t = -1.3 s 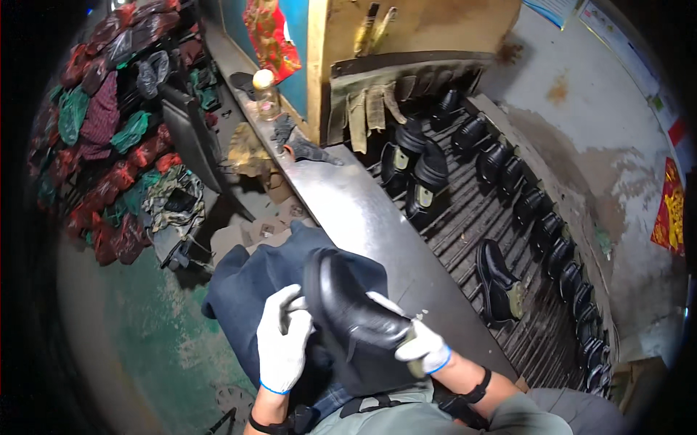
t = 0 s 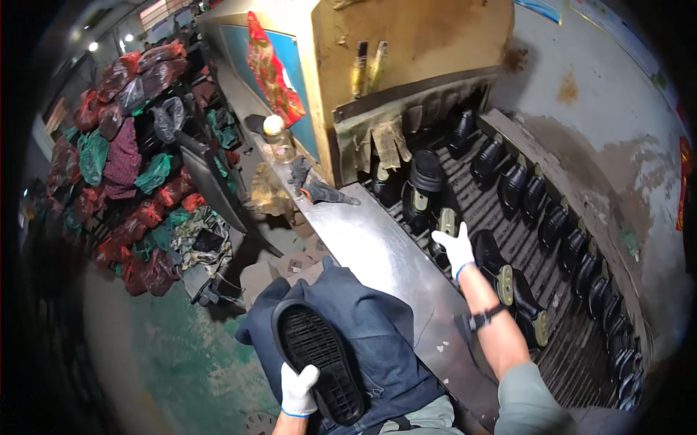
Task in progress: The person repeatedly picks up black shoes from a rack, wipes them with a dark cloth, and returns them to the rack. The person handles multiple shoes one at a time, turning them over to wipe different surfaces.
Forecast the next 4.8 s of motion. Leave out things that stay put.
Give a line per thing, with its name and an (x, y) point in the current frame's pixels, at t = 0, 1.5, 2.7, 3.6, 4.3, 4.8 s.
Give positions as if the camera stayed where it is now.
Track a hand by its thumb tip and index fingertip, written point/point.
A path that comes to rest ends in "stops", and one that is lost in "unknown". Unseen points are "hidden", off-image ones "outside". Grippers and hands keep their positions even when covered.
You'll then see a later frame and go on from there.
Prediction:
black leather shoe on a last: (444, 231) (301, 365) (308, 362) (261, 337) (277, 319) (253, 364)
black rubber sole: (319, 361) (271, 306) (317, 346) (336, 375) (319, 344) (317, 397)
left hand: (319, 365)/(316, 337) (240, 336)/(277, 277) (371, 415)/(381, 398) (329, 386)/(314, 363) (307, 351)/(290, 341) (306, 406)/(273, 374)
right hand: (434, 240)/(464, 222) (361, 413)/(363, 343) (336, 332)/(316, 289) (362, 395)/(329, 370) (333, 340)/(325, 309) (329, 403)/(324, 353)

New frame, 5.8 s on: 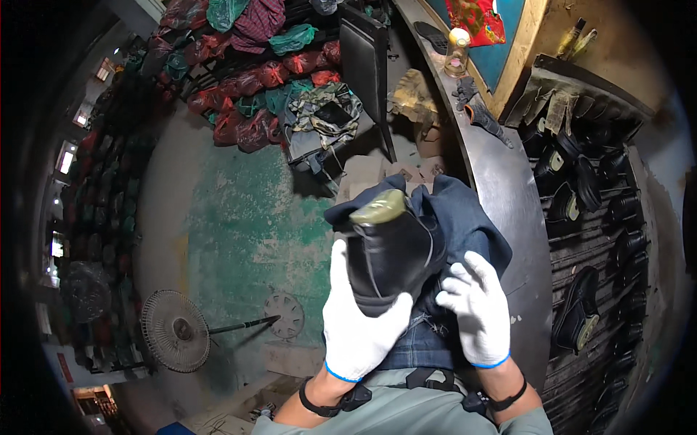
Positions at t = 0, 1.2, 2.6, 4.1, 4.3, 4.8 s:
black leather shoe on a last: (392, 250) (390, 292) hidden (581, 284) stops
black rubber sole: (376, 304) (376, 258) hidden hidden hidden hidden
black leather shoe on a last: (563, 207) (563, 207) (563, 207) (507, 264) (443, 285) (432, 278)
black rubber sole: (587, 183) (587, 183) (596, 217) (415, 233) (400, 233) (410, 204)
left hand: (412, 306)/(360, 245) (392, 293)/(380, 235) (453, 295)/(460, 273) (403, 195)/(435, 172) (392, 211)/(429, 182) (391, 227)/(438, 184)
right hand: (472, 295)/(462, 261) (387, 341)/(408, 250) (588, 222)/(595, 221) (499, 337)/(508, 274) (436, 358)/(478, 289) (430, 352)/(467, 284)

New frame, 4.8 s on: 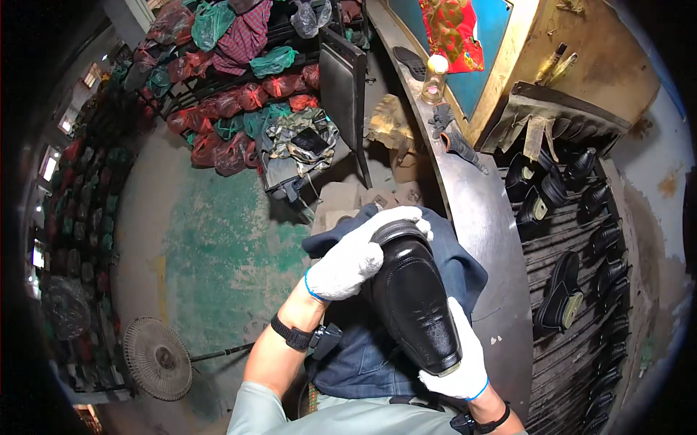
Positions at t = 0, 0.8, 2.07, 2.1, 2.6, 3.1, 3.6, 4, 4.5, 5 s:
black leather shoe on a last: (416, 304) (407, 260) (396, 241) (395, 240) (405, 243) (397, 274) (388, 297) (432, 315) (468, 286) (414, 294)
black rubber sole: (394, 237) (410, 239) (402, 283) (401, 278) (408, 275) (394, 333) (377, 350) (399, 302) (470, 287) (386, 245)
left hand: (377, 260)/(418, 214) (416, 357)/(462, 315) (399, 316)/(395, 278) (399, 311)/(392, 274) (398, 283)/(387, 267) (372, 319)/(353, 274) (402, 347)/(336, 292) (424, 375)/(435, 347) (421, 374)/(417, 335) (394, 317)/(415, 310)
right hand: (417, 374)/(448, 307) (415, 324)/(436, 246) (430, 333)/(423, 294) (425, 323)/(424, 288) (419, 295)/(431, 259) (404, 342)/(426, 300) (402, 339)/(421, 304) (458, 315)/(425, 305) (518, 302)/(454, 284) (403, 344)/(427, 310)

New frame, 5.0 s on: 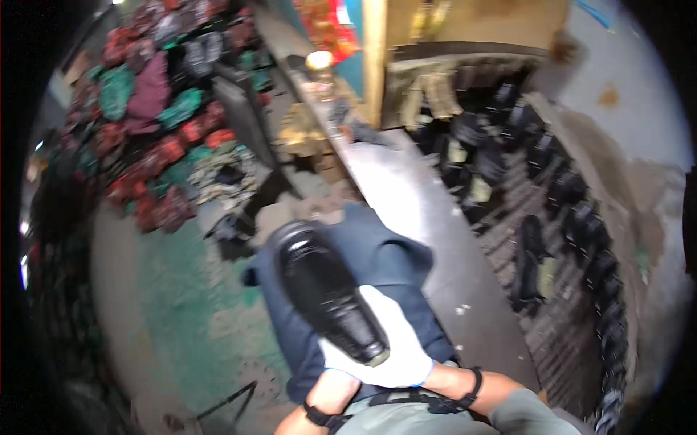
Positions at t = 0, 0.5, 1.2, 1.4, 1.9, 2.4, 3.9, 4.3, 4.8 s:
black leather shoe on a last: (330, 294) (342, 330) (370, 333) (409, 335) (518, 249) (524, 255) stops
black rubber sole: (288, 256) (317, 283) (333, 332) (367, 329) (501, 254) hidden hidden hidden hidden
black leather shoe on a last: (476, 196) (476, 196) (476, 196) (476, 196) (476, 196) (476, 196) (468, 252) (380, 290) (340, 303)
black rubber sole: (489, 165) (489, 165) (489, 165) (489, 165) (489, 165) (510, 204) (344, 309) (310, 276) (294, 245)
left hand: (340, 318)/(360, 305) (323, 324)/(312, 286) (322, 263)/(342, 258) (370, 259)/(379, 251) (382, 287)/(392, 275) (405, 294)/(413, 283) (311, 261)/(339, 243) (266, 238)/(315, 211) (271, 272)/(319, 213)
right hand: (339, 345)/(350, 305) (352, 374)/(360, 291) (405, 371)/(380, 299) (438, 366)/(415, 302) (532, 232)/(539, 217) (517, 240)/(505, 240) (493, 284)/(448, 251) (388, 371)/(417, 282) (371, 375)/(387, 299)

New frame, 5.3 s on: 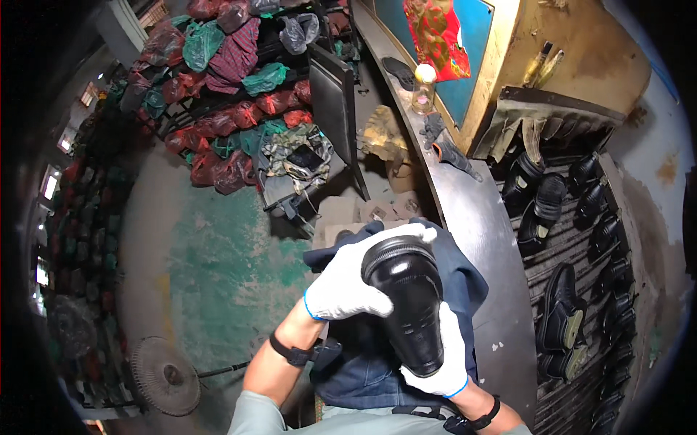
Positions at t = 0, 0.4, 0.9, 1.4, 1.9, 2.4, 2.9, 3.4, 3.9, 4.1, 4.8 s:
black leather shoe on a last: (408, 304) (411, 308) (409, 305) (405, 276) (410, 284) (410, 291) (387, 300) (423, 333) (425, 321) (429, 340) (564, 282)
black rubber sole: (392, 250) (409, 299) (425, 359) (399, 285) (407, 281) (413, 336) (394, 358) (408, 315) (411, 272) (473, 276) (558, 277)
left hand: (404, 313)/(420, 232) (410, 394)/(431, 382) (416, 374)/(432, 359) (404, 322)/(394, 292) (398, 306)/(390, 288) (409, 353)/(369, 297) (408, 348)/(340, 296) (403, 379)/(410, 344) (341, 280)/(386, 247) (397, 272)/(414, 275) (534, 255)/(536, 226)
right hand: (405, 361)/(433, 311) (448, 291)/(436, 243) (443, 390)/(423, 361) (429, 328)/(427, 298) (427, 306)/(432, 276) (412, 365)/(448, 302) (405, 334)/(419, 310) (436, 327)/(427, 321) (433, 389)/(443, 316) (432, 395)/(439, 329) (558, 297)/(576, 276)

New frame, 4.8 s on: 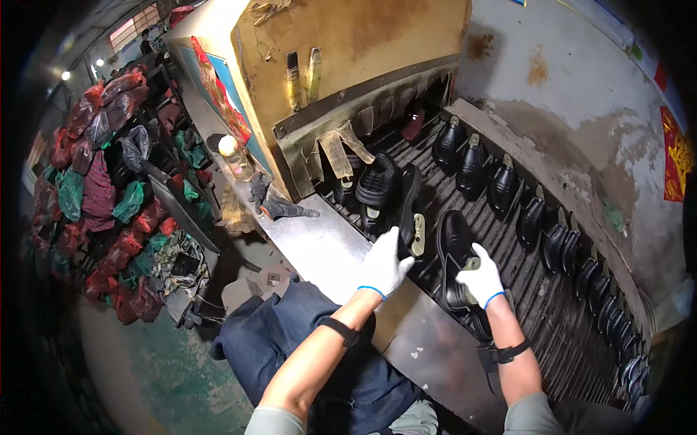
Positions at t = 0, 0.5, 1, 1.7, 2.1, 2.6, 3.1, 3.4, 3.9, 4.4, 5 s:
black leather shoe on a last: (414, 232) (414, 232) (430, 239) (351, 320) (304, 374) (275, 385) (264, 386) (255, 379) (274, 372) (256, 379) (268, 361)
black rubber sole: (407, 201) (376, 286) (306, 362) (284, 388) (240, 367) (222, 347) (227, 351) (233, 368) (289, 397) (280, 415) (275, 373)
left hand: (405, 259)/(391, 232) (376, 369)/(376, 359) (301, 337)/(271, 309) (244, 357)/(261, 325) (214, 348)/(238, 313) (212, 375)/(239, 314) (228, 397)/(235, 326) outside/(262, 410) (345, 434)/(357, 414) (299, 423)/(278, 400) (270, 380)/(261, 372)
right hand: (459, 278)/(469, 246) (416, 292)/(441, 259) (433, 246)/(429, 239) (376, 371)/(362, 338) (346, 430)/(339, 359) (339, 431)/(326, 368) (321, 426)/(309, 369) (301, 406)/(274, 349) (269, 396)/(262, 384) (310, 430)/(286, 402) (298, 375)/(292, 343)

